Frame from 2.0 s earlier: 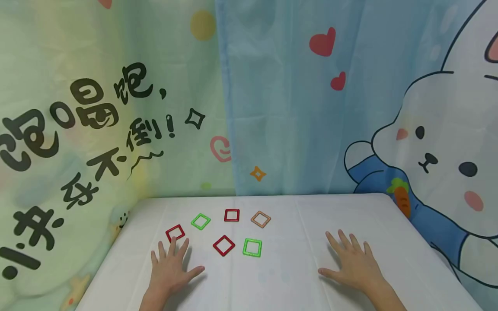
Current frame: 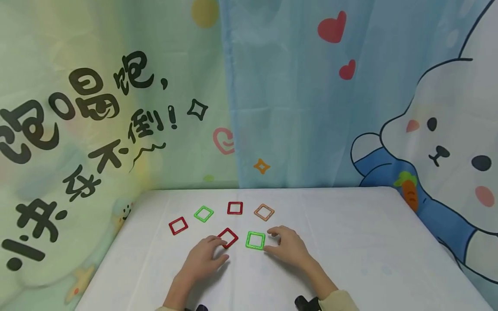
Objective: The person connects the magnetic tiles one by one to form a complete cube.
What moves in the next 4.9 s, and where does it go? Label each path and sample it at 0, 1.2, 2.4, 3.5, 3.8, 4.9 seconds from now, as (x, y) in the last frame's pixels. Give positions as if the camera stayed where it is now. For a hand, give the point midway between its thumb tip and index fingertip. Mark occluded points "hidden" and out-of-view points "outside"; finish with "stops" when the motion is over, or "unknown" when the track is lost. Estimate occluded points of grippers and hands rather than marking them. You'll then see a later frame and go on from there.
green square magnetic tile: (255, 240) (260, 241) (286, 251) stops
red square magnetic tile: (227, 238) (227, 238) (228, 238) (227, 237) (228, 236) (250, 233)
left hand: (245, 244) (247, 244) (244, 238) (242, 236) (242, 232) (261, 224)
right hand: (280, 235) (281, 236) (305, 246) stops

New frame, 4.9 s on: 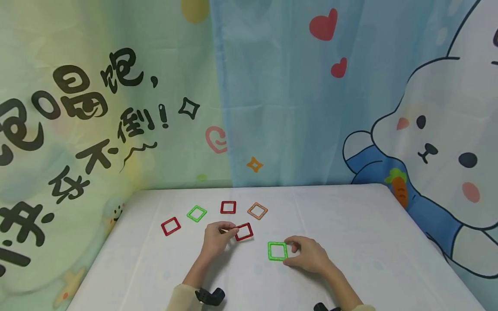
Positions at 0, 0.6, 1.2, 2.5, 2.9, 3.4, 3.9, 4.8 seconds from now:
green square magnetic tile: (278, 251) (268, 251) (265, 252) (264, 252) (265, 252) (265, 253) (265, 248) (262, 254)
red square magnetic tile: (244, 232) (253, 231) (262, 236) (264, 237) (264, 238) (264, 237) (269, 235) (269, 247)
left hand: (254, 223) (264, 223) (272, 226) (275, 229) (274, 229) (269, 232) (262, 234) (261, 236)
right hand: (297, 246) (287, 245) (285, 245) (285, 244) (282, 232) (284, 233) (288, 235) (284, 249)

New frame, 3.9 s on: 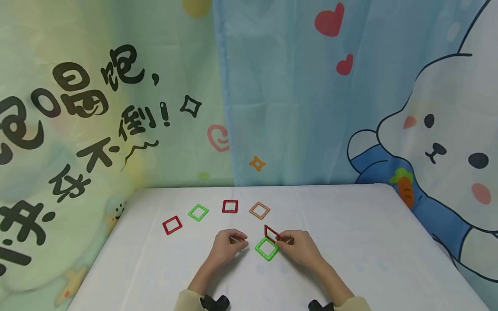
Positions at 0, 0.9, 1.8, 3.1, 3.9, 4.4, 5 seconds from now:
red square magnetic tile: (272, 235) (271, 248) (273, 249) stops
left hand: (264, 234) (263, 236) (262, 233) (246, 203) (246, 204) (245, 198) (250, 203)
right hand: (290, 235) (286, 249) (286, 247) (287, 251) stops

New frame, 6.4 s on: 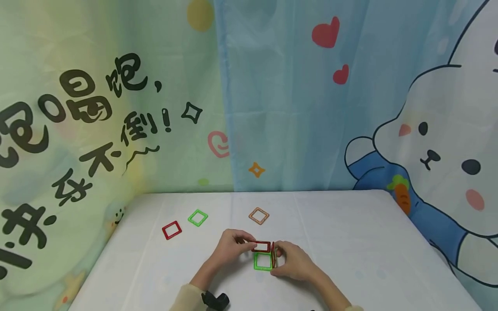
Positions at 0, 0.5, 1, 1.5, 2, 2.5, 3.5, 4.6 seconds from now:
red square magnetic tile: (273, 256) (273, 256) (273, 256) (274, 256) (273, 256) (271, 269) (269, 262) (271, 259)
left hand: (272, 237) (274, 237) (274, 237) (270, 238) (264, 242) (263, 243) (241, 234) (210, 211)

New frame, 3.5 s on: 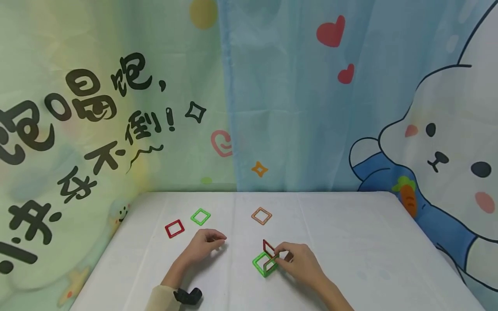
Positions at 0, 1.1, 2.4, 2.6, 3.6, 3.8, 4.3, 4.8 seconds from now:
green square magnetic tile: (201, 217) (201, 217) (200, 218) (202, 215) (208, 212) (210, 211) (224, 219) (238, 235)
left hand: (243, 234) (213, 210) (218, 212) (217, 210) (225, 207) (225, 207) (237, 214) (249, 227)

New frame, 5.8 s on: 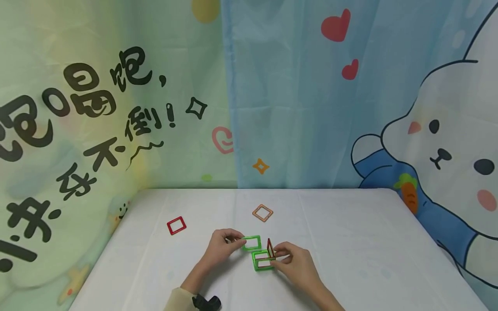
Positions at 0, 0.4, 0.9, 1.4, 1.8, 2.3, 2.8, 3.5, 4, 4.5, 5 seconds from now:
green square magnetic tile: (251, 243) (255, 244) (258, 246) stops
left hand: (262, 234) (265, 235) (268, 236) (269, 237) (270, 236) (272, 236) (268, 237) (268, 251) (267, 241) (272, 240) (265, 238)

